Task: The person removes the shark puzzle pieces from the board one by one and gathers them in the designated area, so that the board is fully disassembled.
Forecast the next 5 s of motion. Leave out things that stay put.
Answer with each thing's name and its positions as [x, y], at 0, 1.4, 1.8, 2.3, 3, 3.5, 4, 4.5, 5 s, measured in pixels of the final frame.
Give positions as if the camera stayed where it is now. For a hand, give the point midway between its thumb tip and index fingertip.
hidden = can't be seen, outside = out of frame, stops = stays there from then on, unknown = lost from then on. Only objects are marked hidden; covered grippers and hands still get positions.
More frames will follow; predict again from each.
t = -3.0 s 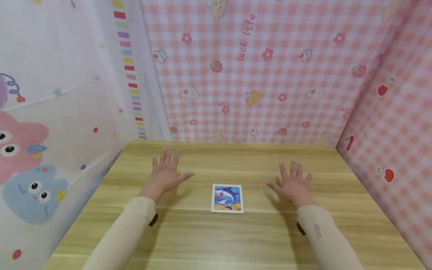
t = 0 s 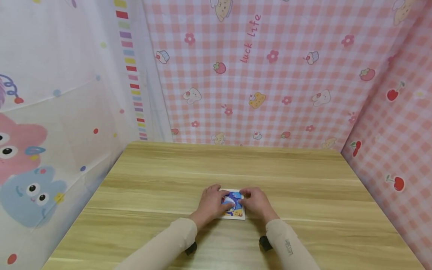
light blue corner puzzle piece: [238, 195] [238, 195] [237, 196] [237, 195] [250, 194] [281, 197] [297, 200] stops
right hand: [238, 194] [239, 193] [238, 193] [236, 192] [250, 190] [278, 193] [294, 196] [295, 196] [293, 191]

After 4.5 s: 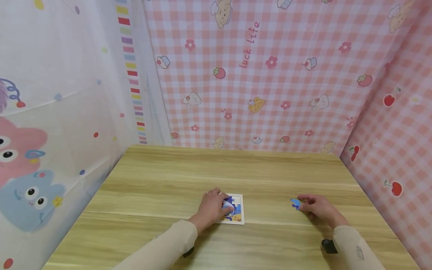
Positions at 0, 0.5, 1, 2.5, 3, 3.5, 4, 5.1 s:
dark blue edge puzzle piece: [229, 199] [229, 199] [229, 199] [229, 199] [229, 199] [227, 198] [227, 198] [240, 197]
right hand: [294, 200] [293, 196] [270, 189] [232, 198] [232, 198] [231, 198] [229, 196] [239, 195]

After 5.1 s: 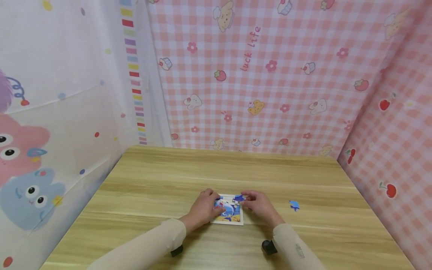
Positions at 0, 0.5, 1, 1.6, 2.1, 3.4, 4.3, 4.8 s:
dark blue edge puzzle piece: [240, 198] [266, 199] [274, 201] [278, 202] hidden [279, 203] stops
blue and white corner puzzle piece: hidden hidden hidden hidden [219, 199] [218, 200] [219, 197] [226, 193]
right hand: [239, 195] [265, 196] [273, 198] [277, 198] [253, 191] [220, 196] [220, 192] [227, 189]

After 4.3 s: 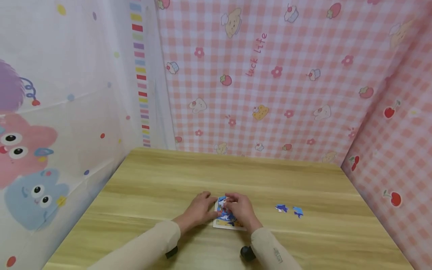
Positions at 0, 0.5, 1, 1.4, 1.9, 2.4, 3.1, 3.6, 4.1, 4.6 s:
blue and white corner puzzle piece: [222, 201] [229, 197] [248, 200] [256, 204] stops
left hand: [218, 202] [218, 202] [218, 202] [218, 203] [218, 202] [218, 202] [230, 210] stops
right hand: [224, 196] [230, 193] [247, 195] [256, 200] [256, 201] [252, 201] [239, 208] stops

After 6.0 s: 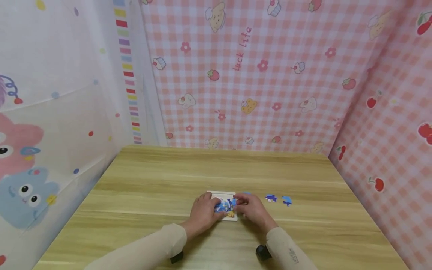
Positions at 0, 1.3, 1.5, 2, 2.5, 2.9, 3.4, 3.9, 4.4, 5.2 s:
blue striped edge puzzle piece: [233, 203] [290, 212] stops
right hand: [232, 199] [287, 209] [288, 209] [287, 206] [263, 198] [235, 197] [224, 201] [222, 202] [220, 202] [231, 199]

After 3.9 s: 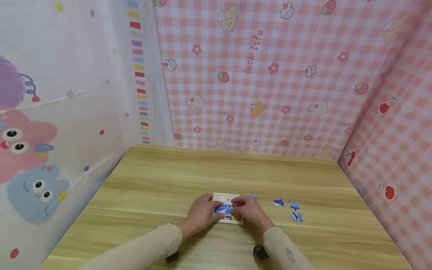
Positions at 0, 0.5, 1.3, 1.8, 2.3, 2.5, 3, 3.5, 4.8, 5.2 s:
blue and white shark belly puzzle piece: [227, 208] [228, 206] [238, 206] [266, 209] [277, 212] [276, 213] [275, 212] hidden [276, 213] [276, 213]
right hand: [229, 203] [227, 204] [238, 201] [265, 206] [276, 209] [275, 209] [271, 206] [250, 202] [222, 202] [221, 202]

